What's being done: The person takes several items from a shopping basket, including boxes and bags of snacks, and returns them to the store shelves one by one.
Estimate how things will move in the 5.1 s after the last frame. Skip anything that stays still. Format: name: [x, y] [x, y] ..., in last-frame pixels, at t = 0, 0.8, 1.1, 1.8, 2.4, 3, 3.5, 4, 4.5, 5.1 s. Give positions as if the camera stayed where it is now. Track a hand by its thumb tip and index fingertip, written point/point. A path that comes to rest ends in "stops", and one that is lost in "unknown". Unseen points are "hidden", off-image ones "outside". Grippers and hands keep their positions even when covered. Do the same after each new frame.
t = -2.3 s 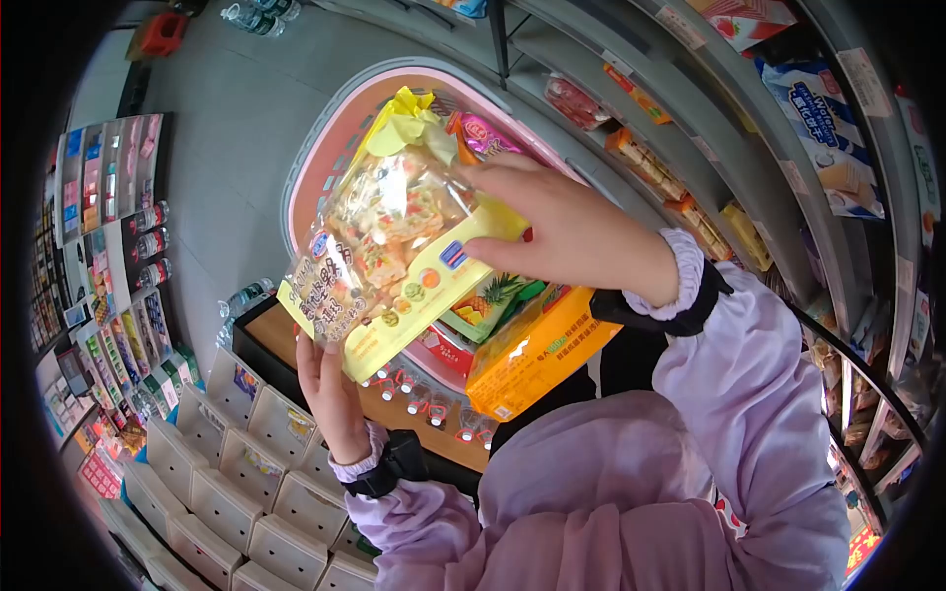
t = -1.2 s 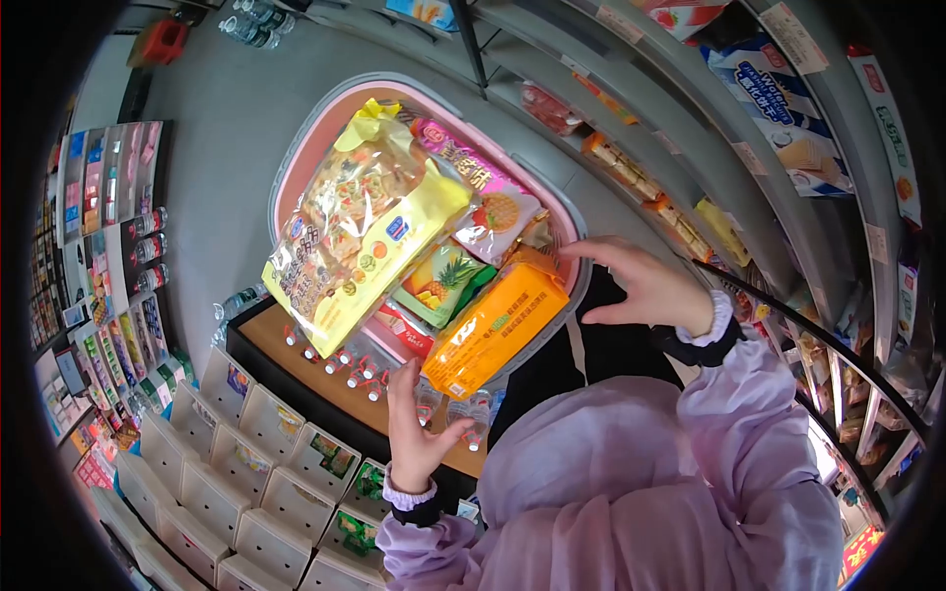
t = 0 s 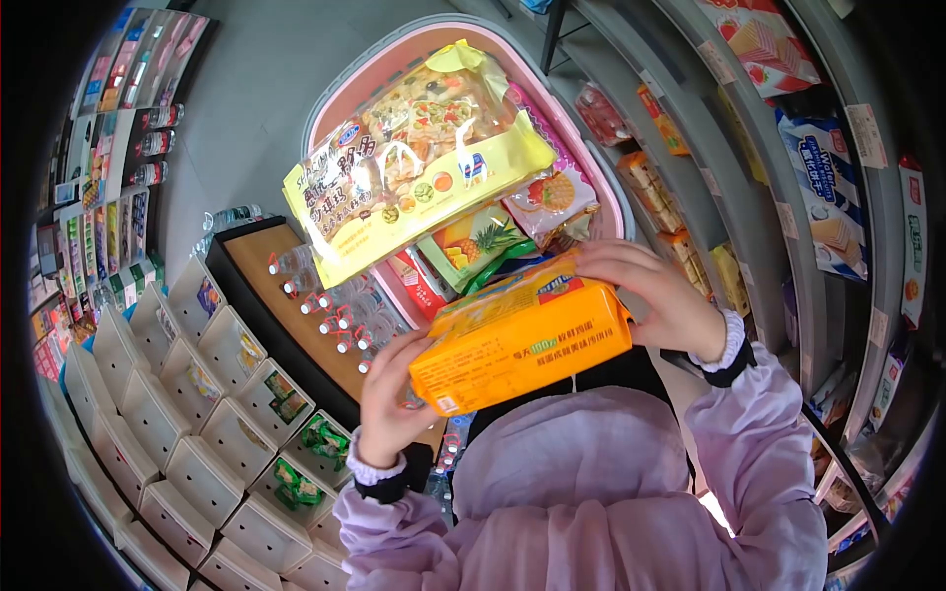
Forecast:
orange sachima pack: [522, 340] [743, 402] [733, 356] [671, 187] [630, 93] [611, 64] [609, 60] [607, 56] [605, 55] [599, 49]
left hand: [455, 395]/[427, 342] [693, 415]/[737, 358] [712, 352]/[721, 295] [653, 184]/[659, 182] [629, 111]/[614, 93] [631, 94]/[632, 82] [638, 81]/[620, 64] [639, 76]/[614, 58] [636, 78]/[622, 59] [634, 71]/[621, 54]
right hand: [606, 325]/[584, 271] [743, 430]/[770, 375] [723, 397]/[742, 367] [674, 229]/[695, 211] [647, 133]/[670, 117] [631, 100]/[651, 81] [658, 132]/[667, 113] [698, 149]/[695, 136] [703, 159]/[702, 143] [694, 160]/[696, 142]

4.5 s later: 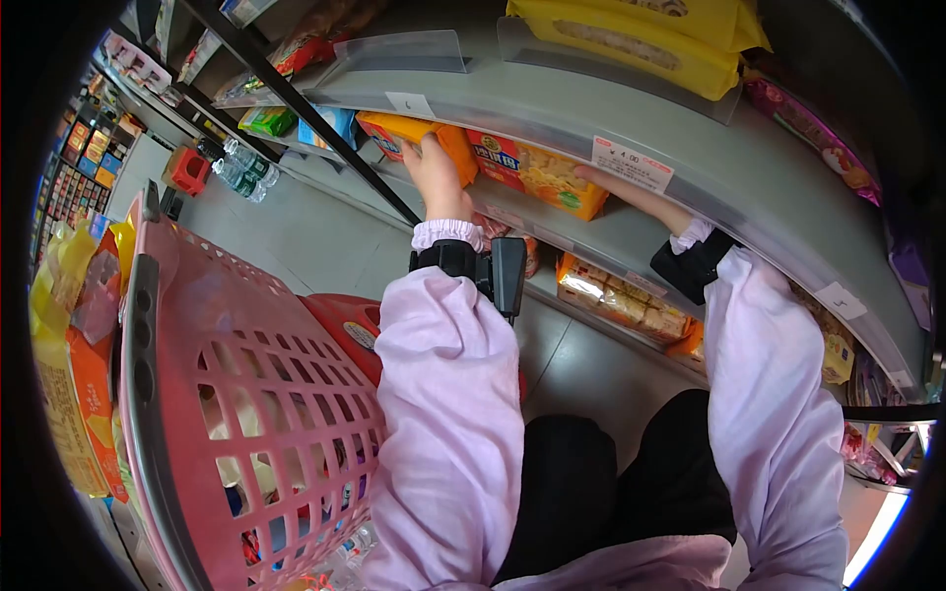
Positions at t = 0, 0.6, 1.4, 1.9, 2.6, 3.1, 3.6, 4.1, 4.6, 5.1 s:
orange sachima pack: [538, 173] [525, 172] [535, 175] [529, 167] [522, 166] [519, 173] stops
left hand: [430, 131]/[412, 127] [428, 126]/[413, 123] [480, 140]/[434, 146] [485, 132]/[436, 141] [485, 150]/[439, 147] [578, 332]/[552, 300] outside unknown
right hand: [605, 157]/[596, 144] [589, 172]/[583, 148] [577, 179]/[576, 145] [553, 179]/[554, 144] [575, 189]/[573, 152] [629, 428]/[633, 383] outside unknown

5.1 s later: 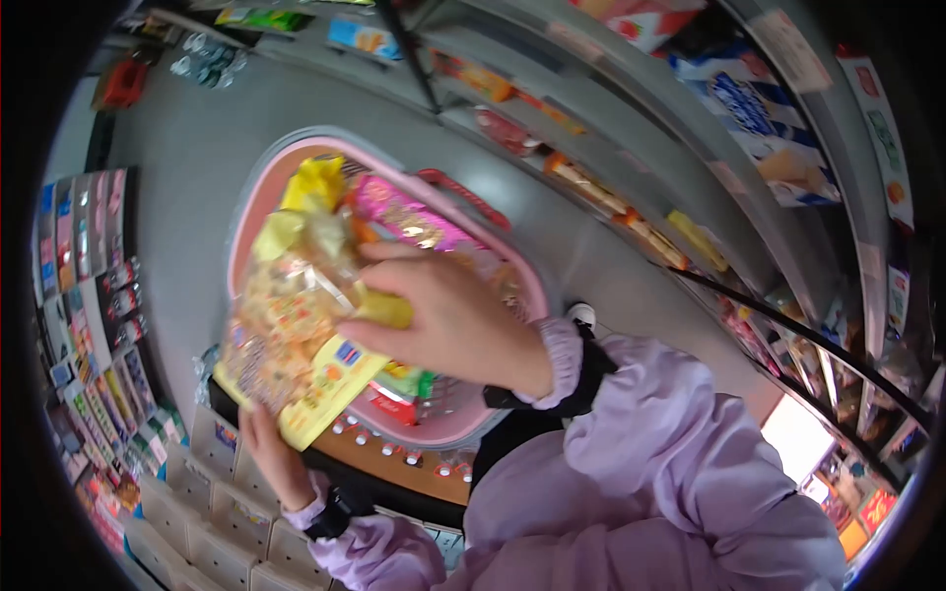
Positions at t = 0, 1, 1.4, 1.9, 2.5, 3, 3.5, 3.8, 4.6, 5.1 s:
pale yellow sachima snack bag: [303, 328] [673, 339] [639, 273] [630, 197] [642, 184] [643, 192] [628, 183] stops
orange and white mango wafer pack: [358, 315] [358, 315] [358, 315] [358, 315] [358, 315] [358, 315] [358, 315] [358, 315] [336, 310] [352, 316]
left hand: [253, 405]/[262, 392] [642, 349]/[628, 340] [605, 275]/[599, 261] [595, 171]/[587, 155] [608, 160]/[614, 149] [616, 168]/[609, 147] [610, 316]/[609, 306] [600, 394]/[601, 370] [299, 389]/[293, 378] [311, 387]/[313, 378]
right hand: [356, 333]/[372, 292] [719, 349]/[720, 340] [682, 288]/[680, 281] [667, 223]/[664, 213] [671, 197]/[675, 188] [662, 220]/[666, 204] [643, 313]/[638, 292] [635, 351]/[622, 330] [400, 289]/[400, 220] [423, 292]/[444, 281]

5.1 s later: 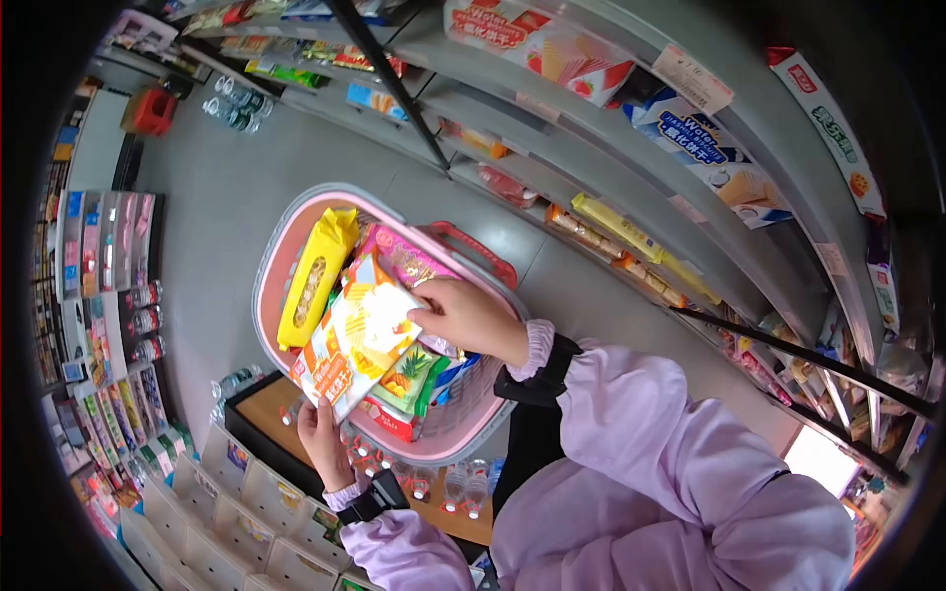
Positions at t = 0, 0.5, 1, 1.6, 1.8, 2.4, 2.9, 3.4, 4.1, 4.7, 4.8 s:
orange and white mango wafer pack: [359, 337] [378, 365] [384, 358] [348, 327] [340, 324] stops
yellow egg roll pack with red label: [316, 278] [316, 278] [316, 278] [316, 278] [316, 278] [308, 285] [303, 286] [277, 323] [368, 353] [410, 380] [441, 388]
left hand: [322, 398]/[324, 391] [339, 431]/[330, 420] [352, 421]/[345, 410] [317, 392]/[303, 380] [305, 396]/[286, 389] [283, 330]/[275, 322] [284, 336]/[278, 323] [292, 418]/[260, 402] [329, 420]/[320, 401] [337, 439]/[330, 413] [354, 446]/[345, 416]
right hand: [414, 316]/[432, 308] [448, 351]/[446, 331] [452, 333]/[449, 312] [403, 301]/[399, 271] [407, 289]/[406, 256] [318, 245]/[327, 217] [314, 251]/[318, 231] [326, 305]/[321, 267] [425, 343]/[424, 290] [491, 388]/[481, 316] [532, 403]/[523, 329]

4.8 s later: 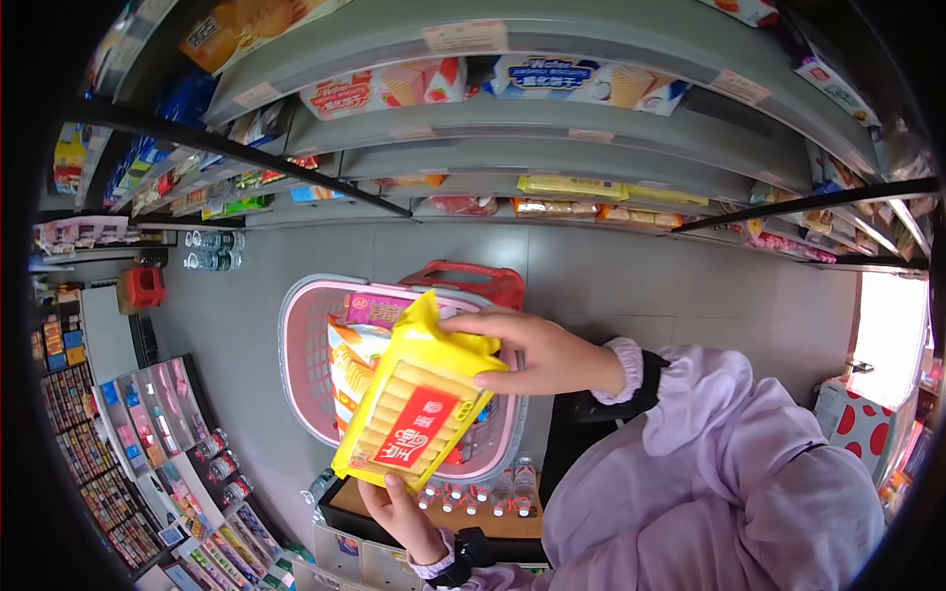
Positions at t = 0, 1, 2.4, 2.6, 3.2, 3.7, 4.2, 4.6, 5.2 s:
yellow egg roll pack with red label: [418, 402] [697, 323] [605, 241] [605, 243] [608, 185] [558, 149] [537, 145] stops
left hand: [383, 478]/[373, 458] [657, 351]/[638, 326] [574, 260]/[561, 241] [572, 261]/[557, 243] [559, 200]/[541, 175] [503, 155]/[488, 138] [477, 143]/[459, 129] [520, 186]/[503, 172] [581, 312]/[581, 298]
right hand: [485, 384]/[446, 325] [733, 334]/[742, 303] [647, 249]/[657, 220] [649, 252]/[662, 220] [654, 201]/[670, 167] [609, 173]/[617, 143] [591, 179]/[593, 155] [614, 216]/[618, 187] [618, 276]/[610, 256]

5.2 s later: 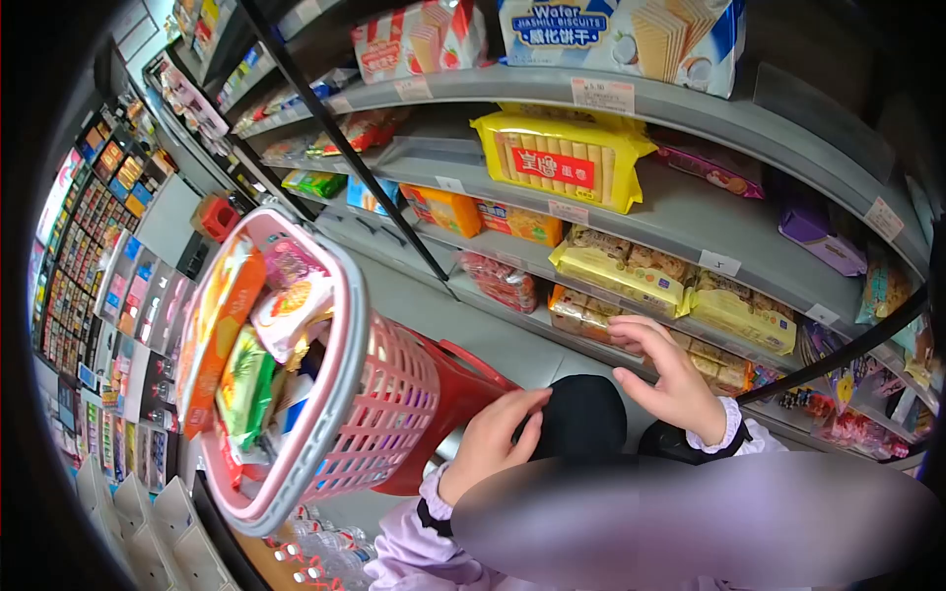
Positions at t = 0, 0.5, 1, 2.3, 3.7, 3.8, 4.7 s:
orange and white mango wafer pack: [219, 332] [219, 332] [219, 332] [215, 328] [665, 348] [665, 335] [686, 339]
left hand: [537, 418]/[546, 393] [286, 557]/[271, 534] [165, 415]/[174, 410] [162, 395]/[153, 372] [550, 378]/[525, 315] [539, 350]/[524, 304] [555, 367]/[561, 337]
right hand: [623, 374]/[618, 329] [444, 395]/[396, 344] [258, 267]/[267, 237] [248, 282]/[264, 277] [764, 378]/[742, 348] [764, 369]/[744, 334] [778, 399]/[770, 350]

